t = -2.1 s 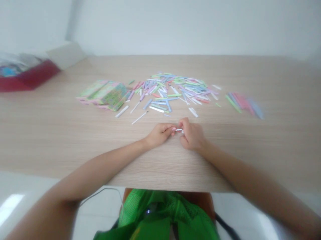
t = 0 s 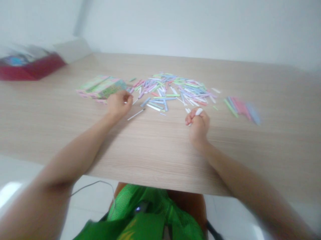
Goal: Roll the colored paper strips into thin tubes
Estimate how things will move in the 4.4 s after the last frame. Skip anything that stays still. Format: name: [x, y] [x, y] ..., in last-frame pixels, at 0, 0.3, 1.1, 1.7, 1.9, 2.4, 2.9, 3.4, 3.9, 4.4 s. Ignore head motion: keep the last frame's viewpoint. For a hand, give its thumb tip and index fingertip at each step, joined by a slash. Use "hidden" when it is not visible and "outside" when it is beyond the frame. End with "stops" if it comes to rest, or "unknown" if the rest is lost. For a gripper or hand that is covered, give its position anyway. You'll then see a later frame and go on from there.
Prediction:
white pen barrel with clicker: [198, 113] [197, 117] [183, 120] [172, 124] [172, 124] [170, 128] [180, 123] stops
thin white pen refill: [136, 115] [136, 115] [150, 114] [167, 112] [171, 115] [172, 119] [184, 114] [181, 113] stops
left hand: [130, 99]/[131, 99] [136, 112]/[133, 110] [144, 110]/[147, 113] [169, 103]/[168, 111] [170, 103]/[168, 110] [171, 109]/[169, 116] [183, 121]/[185, 117] [179, 111]/[180, 115] [183, 115]/[175, 120] [185, 113]/[174, 116]
right hand: [192, 117]/[194, 118] [191, 117]/[190, 123] [180, 123]/[180, 129] [171, 127]/[171, 131] [171, 127]/[169, 131] [172, 131]/[168, 133] [177, 123]/[172, 126] [177, 126]/[175, 129] [176, 127]/[175, 131] [181, 113]/[177, 127]

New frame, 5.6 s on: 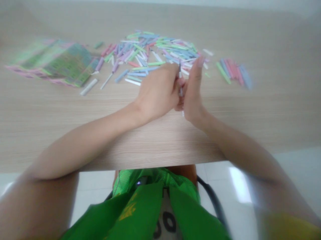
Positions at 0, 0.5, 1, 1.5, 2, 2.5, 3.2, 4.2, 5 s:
white pen barrel with clicker: hidden [184, 98] [196, 88] [210, 75] [253, 51] [310, 45] [255, 79] [227, 86] [246, 78]
thin white pen refill: [180, 75] [184, 74] [202, 59] [226, 39] [291, 9] outside [269, 72] [243, 66] [266, 59]
left hand: [176, 82]/[177, 86] [178, 78]/[178, 87] [193, 66]/[184, 76] [172, 48]/[172, 64] [157, 60]/[162, 52] [146, 42]/[149, 37] [152, 45]/[151, 44] [149, 47]/[151, 48] [185, 58]/[186, 58]

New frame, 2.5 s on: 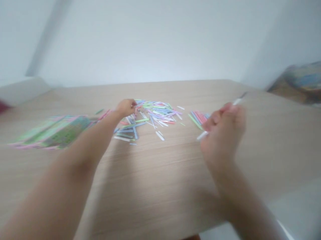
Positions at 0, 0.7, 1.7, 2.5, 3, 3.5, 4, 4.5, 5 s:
white pen barrel with clicker: [217, 123] [203, 138] [192, 138] [201, 133] [204, 131] [202, 127] [195, 130] [191, 130] [190, 129]
thin white pen refill: [238, 101] [209, 133] [197, 124] [207, 121] [209, 121] [203, 122] [194, 126] [190, 126] [189, 125]
left hand: [133, 109]/[136, 105] [139, 108]/[139, 107] [136, 110]/[138, 109] [161, 117]/[163, 116] [163, 120]/[164, 115] [156, 124]/[156, 119] [147, 118]/[153, 117] [160, 115]/[159, 116] [150, 111]/[153, 109]
right hand: [230, 105]/[224, 113] [206, 126]/[205, 141] [193, 126]/[196, 134] [206, 116]/[206, 130] [205, 120]/[209, 131] [202, 120]/[204, 134] [194, 123]/[197, 138] [193, 123]/[193, 139] [191, 125]/[189, 137]

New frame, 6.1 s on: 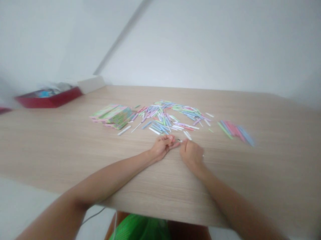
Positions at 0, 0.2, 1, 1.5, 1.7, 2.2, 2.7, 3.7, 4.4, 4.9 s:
white pen barrel with clicker: [192, 148] [190, 149] [192, 152] [195, 151] [199, 145] [221, 138] [235, 140] [211, 138] [207, 147] [208, 149]
thin white pen refill: [181, 141] [180, 143] [182, 145] [185, 145] [192, 141] [223, 133] [254, 135] [204, 132] [193, 141] [192, 144]
white tapered pen tube: [188, 135] [188, 135] [188, 135] [188, 135] [188, 135] [188, 135] [188, 135] [183, 138] [182, 139] [182, 142]
left hand: [176, 138]/[173, 139] [177, 139]/[177, 140] [181, 144]/[178, 145] [182, 145]/[182, 140] [175, 142]/[173, 141] [136, 121]/[133, 121] [166, 119]/[165, 116] [179, 136]/[181, 135] [176, 139]/[178, 141] [176, 141]/[178, 142]
right hand: [185, 140]/[184, 146] [183, 141]/[184, 148] [184, 143]/[184, 150] [189, 143]/[188, 150] [197, 138]/[191, 148] [232, 130]/[215, 140] [256, 132]/[242, 141] [210, 132]/[204, 140] [197, 139]/[199, 145] [197, 142]/[199, 147]

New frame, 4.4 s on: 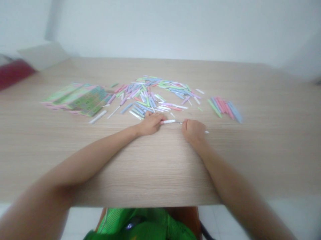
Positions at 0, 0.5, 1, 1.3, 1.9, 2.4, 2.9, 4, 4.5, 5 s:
white pen barrel with clicker: [196, 128] [196, 130] [196, 128] [197, 130] [194, 132] [195, 133] [196, 130] [192, 137] [185, 135] [180, 128]
thin white pen refill: [181, 123] [180, 126] [184, 125] [186, 126] [183, 128] [182, 130] [180, 126] hidden hidden hidden
white tapered pen tube: [169, 121] [169, 125] [160, 115] [158, 116] [171, 124] [171, 126] [171, 125] [204, 119] [202, 117] [195, 111]
left hand: [162, 122]/[164, 124] [162, 124]/[164, 125] [158, 115]/[159, 116] [152, 115]/[156, 112] [162, 120]/[166, 120] [163, 122]/[166, 122] [165, 126]/[164, 124] [184, 136]/[187, 133] [185, 142]/[183, 151] [178, 132]/[183, 137]
right hand: [185, 120]/[187, 127] [185, 124]/[187, 129] [189, 122]/[189, 129] [189, 121]/[189, 131] [185, 123]/[187, 131] [186, 125]/[186, 130] [185, 123]/[186, 128] [204, 119]/[192, 131] [194, 120]/[184, 121] [190, 115]/[178, 115]

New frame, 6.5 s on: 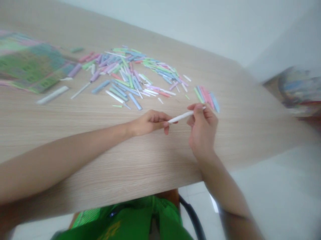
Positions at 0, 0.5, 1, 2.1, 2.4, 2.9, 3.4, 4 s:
white pen barrel with clicker: [178, 118] [171, 112] [169, 113] [172, 116] [169, 116] [170, 118] [169, 115] [169, 115]
white tapered pen tube: [198, 110] [192, 112] [189, 110] [191, 109] [189, 110] [190, 114] [187, 115] [190, 112]
left hand: [173, 126]/[175, 126] [164, 115]/[166, 114] [161, 115]/[162, 112] [167, 122]/[166, 124] [166, 121]/[165, 123] [164, 122]/[165, 121] [160, 120]/[165, 114] [160, 120]/[165, 115]

